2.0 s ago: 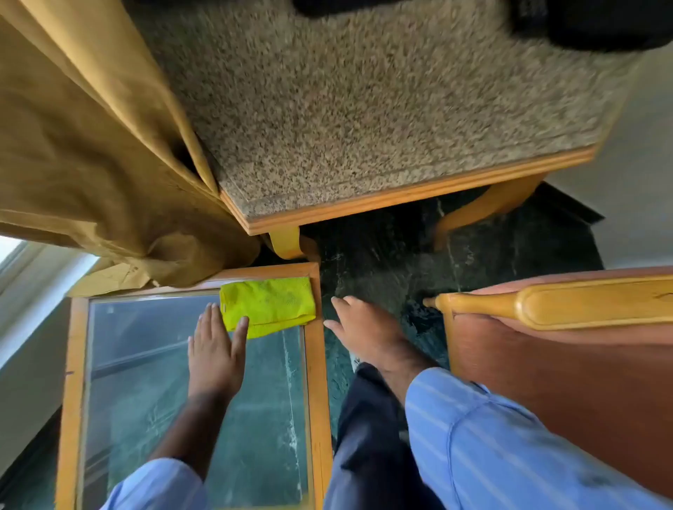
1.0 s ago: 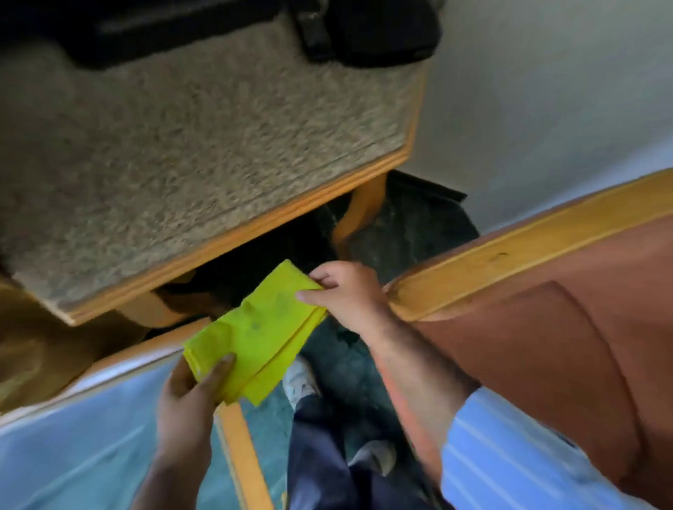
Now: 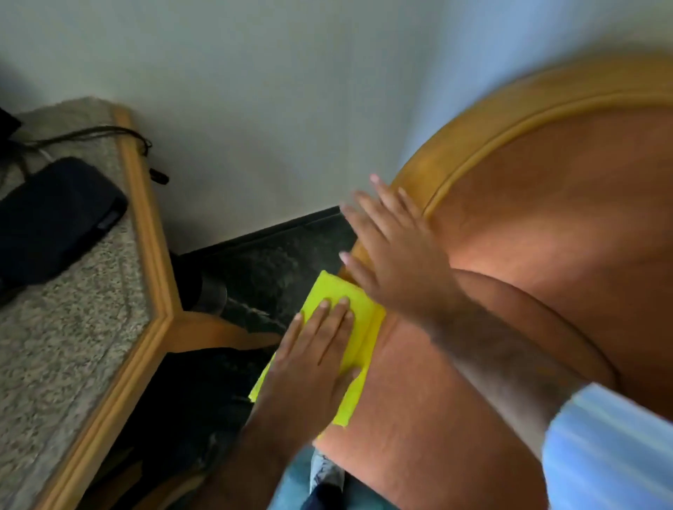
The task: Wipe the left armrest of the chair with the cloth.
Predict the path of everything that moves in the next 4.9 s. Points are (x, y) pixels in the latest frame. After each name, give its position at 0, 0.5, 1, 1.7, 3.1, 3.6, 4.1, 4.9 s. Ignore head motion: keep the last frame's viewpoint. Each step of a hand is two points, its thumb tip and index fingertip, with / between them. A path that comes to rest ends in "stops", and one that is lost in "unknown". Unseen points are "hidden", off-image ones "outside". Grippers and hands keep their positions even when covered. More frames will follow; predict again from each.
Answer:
yellow cloth: (322, 345) (297, 382) (292, 399) (326, 343) (294, 383) (318, 344) (277, 405) (324, 340)
left hand: (352, 366)/(343, 316) (341, 383)/(326, 334) (324, 413)/(315, 365) (355, 356)/(345, 314) (323, 413)/(310, 368) (358, 356)/(338, 316) (321, 407)/(310, 366) (281, 350)/(279, 345)
right hand: (349, 253)/(351, 209) (327, 227)/(345, 182) (327, 227)/(345, 178) (325, 228)/(343, 177) (325, 227)/(343, 169) (325, 226)/(344, 169) (323, 227)/(343, 166) (337, 295)/(355, 320)

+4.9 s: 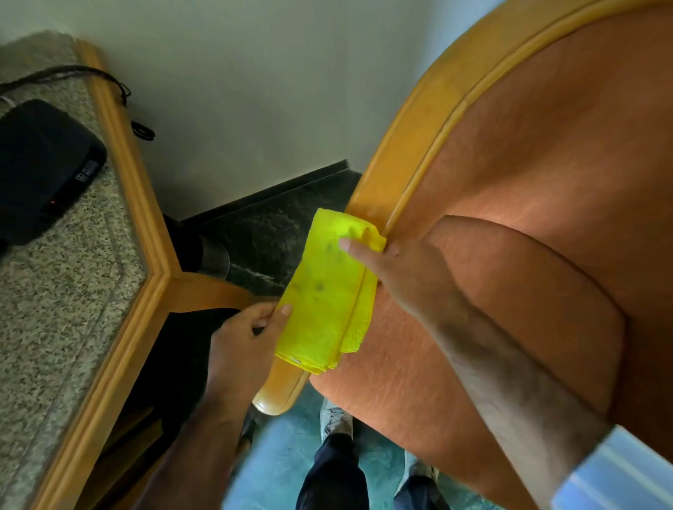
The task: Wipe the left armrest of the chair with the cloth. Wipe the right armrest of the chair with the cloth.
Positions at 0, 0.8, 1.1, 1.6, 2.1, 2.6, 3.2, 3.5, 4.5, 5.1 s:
yellow cloth: (329, 291) outside outside outside outside outside outside outside outside outside
left hand: (286, 304)/(283, 300) outside outside outside outside outside outside outside outside outside
right hand: (341, 244)/(362, 269) outside outside outside outside outside outside outside outside outside

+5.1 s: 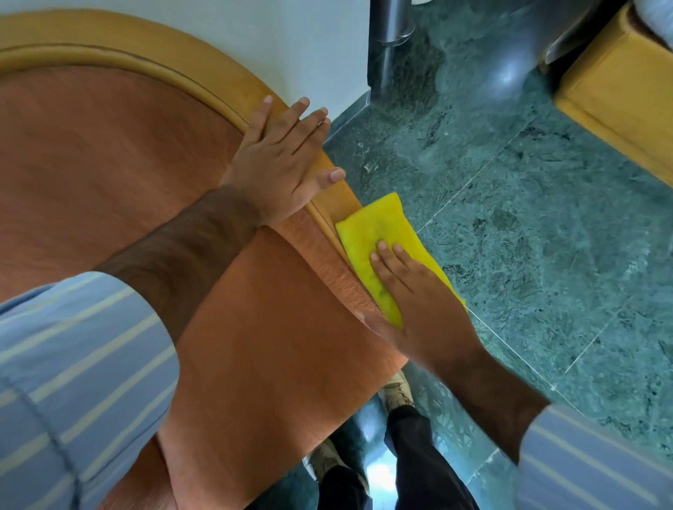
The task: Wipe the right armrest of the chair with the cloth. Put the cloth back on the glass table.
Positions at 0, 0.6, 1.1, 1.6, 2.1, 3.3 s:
yellow cloth: (395, 263) (419, 297) (393, 256) (399, 269) (210, 281) outside
left hand: (336, 168)/(321, 117) (337, 169)/(321, 119) (341, 168)/(320, 120) (361, 236)/(341, 223) (137, 311)/(125, 298) outside
right hand: (361, 313)/(378, 258) (393, 342)/(401, 295) (352, 298)/(370, 248) (409, 279)/(416, 279) (244, 297)/(241, 263) outside

